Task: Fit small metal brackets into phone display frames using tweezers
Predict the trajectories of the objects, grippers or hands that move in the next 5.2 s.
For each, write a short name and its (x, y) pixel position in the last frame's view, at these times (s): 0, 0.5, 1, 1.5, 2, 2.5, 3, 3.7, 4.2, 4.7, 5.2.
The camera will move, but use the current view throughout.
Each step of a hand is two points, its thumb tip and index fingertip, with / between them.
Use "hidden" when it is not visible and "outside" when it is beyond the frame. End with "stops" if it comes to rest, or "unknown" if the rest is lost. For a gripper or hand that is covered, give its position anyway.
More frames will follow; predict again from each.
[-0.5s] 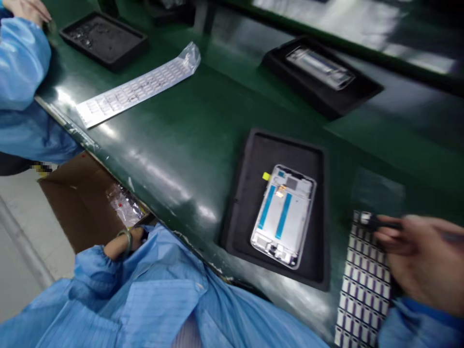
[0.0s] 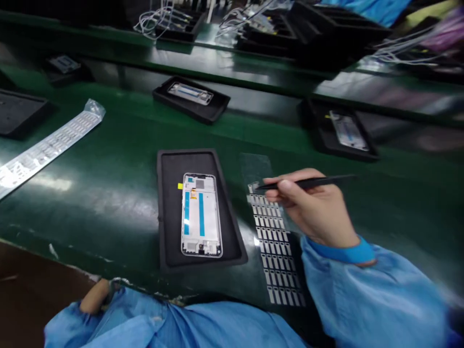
black tweezers: (304, 183) (232, 175) (232, 169) (227, 165) (228, 168) (225, 166) (236, 161) (228, 168) (227, 168) (226, 170) (230, 166)
small metal bracket: (255, 188) (195, 187) (191, 189) (189, 192) (188, 191) (185, 191) (194, 181) stops
right hand: (275, 178)/(283, 182) (220, 174)/(220, 171) (210, 178)/(212, 172) (208, 170)/(210, 167) (207, 175)/(209, 172) (208, 169)/(211, 167) (213, 163)/(215, 164) (208, 168)/(209, 169) (207, 169)/(208, 169) (207, 170)/(207, 170) (211, 165)/(212, 165)

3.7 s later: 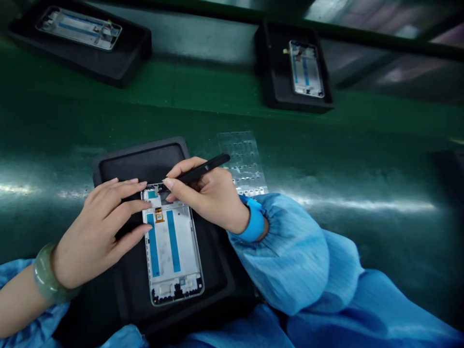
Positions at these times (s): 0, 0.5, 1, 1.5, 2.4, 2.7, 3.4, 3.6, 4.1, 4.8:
black tweezers: (194, 174) (193, 174) (193, 175) (196, 172) (189, 170) (184, 177) (182, 177) (182, 178) (182, 182) (197, 169)
left hand: (144, 224)/(151, 205) (144, 223)/(151, 205) (146, 219)/(157, 197) (150, 215)/(160, 194) stops
right hand: (164, 183)/(169, 178) (163, 183)/(168, 178) (164, 184)/(167, 179) (167, 177)/(172, 172) (165, 176)/(163, 169) (165, 180)/(160, 177) (162, 181)/(158, 178) (162, 182)/(158, 179) (161, 184)/(158, 181) (165, 174)/(166, 171)

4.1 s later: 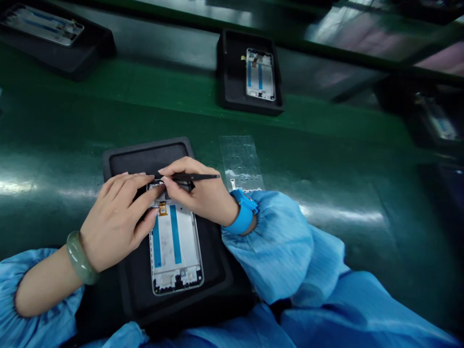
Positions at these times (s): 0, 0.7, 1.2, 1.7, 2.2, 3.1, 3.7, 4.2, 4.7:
black tweezers: (187, 178) (202, 166) (206, 165) (203, 166) (196, 174) (191, 178) (192, 178) (199, 168) (198, 176)
right hand: (167, 179)/(165, 176) (172, 169)/(173, 168) (174, 169)/(176, 159) (173, 171)/(175, 158) (171, 177)/(169, 173) (167, 180)/(166, 178) (167, 180)/(165, 177) (172, 174)/(172, 171) (169, 182)/(171, 177)

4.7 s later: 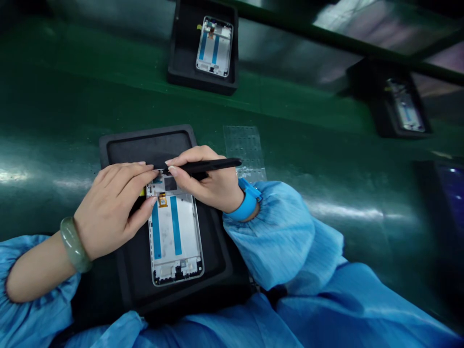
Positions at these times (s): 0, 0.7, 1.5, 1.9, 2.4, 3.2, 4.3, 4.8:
black tweezers: (202, 165) (198, 166) (205, 159) (198, 159) (195, 161) (195, 160) (191, 145) (210, 141)
left hand: (153, 198)/(158, 175) (151, 179)/(157, 168) (158, 171)/(154, 169) (155, 187)/(149, 170) stops
right hand: (170, 171)/(173, 166) (170, 169)/(170, 165) (175, 162)/(176, 159) (169, 165)/(168, 162) (168, 165)/(168, 163) (167, 166)/(168, 163) (186, 149)/(182, 130) (196, 137)/(185, 141)

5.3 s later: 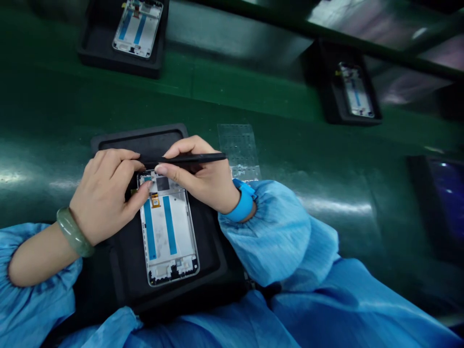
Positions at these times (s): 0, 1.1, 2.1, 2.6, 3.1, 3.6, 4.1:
black foam tray with phone frame: (162, 219) (162, 219) (162, 219) (162, 219) (162, 219) (171, 216) (214, 60)
black foam tray with phone frame: (125, 29) (125, 29) (125, 29) (125, 29) (125, 29) (125, 29) (79, 8)
black tweezers: (188, 159) (197, 155) (189, 157) (189, 157) (241, 126) (198, 127) (289, 72)
left hand: (148, 184)/(142, 170) (149, 184)/(142, 169) (148, 182)/(142, 169) (148, 182)/(142, 169) (149, 183)/(143, 170) (136, 164)/(136, 145) (91, 75)/(71, 55)
right hand: (158, 168)/(167, 159) (163, 159)/(174, 157) (160, 162)/(166, 163) (160, 165)/(167, 162) (217, 116)/(202, 121) (192, 130)/(189, 123) (271, 73)/(260, 82)

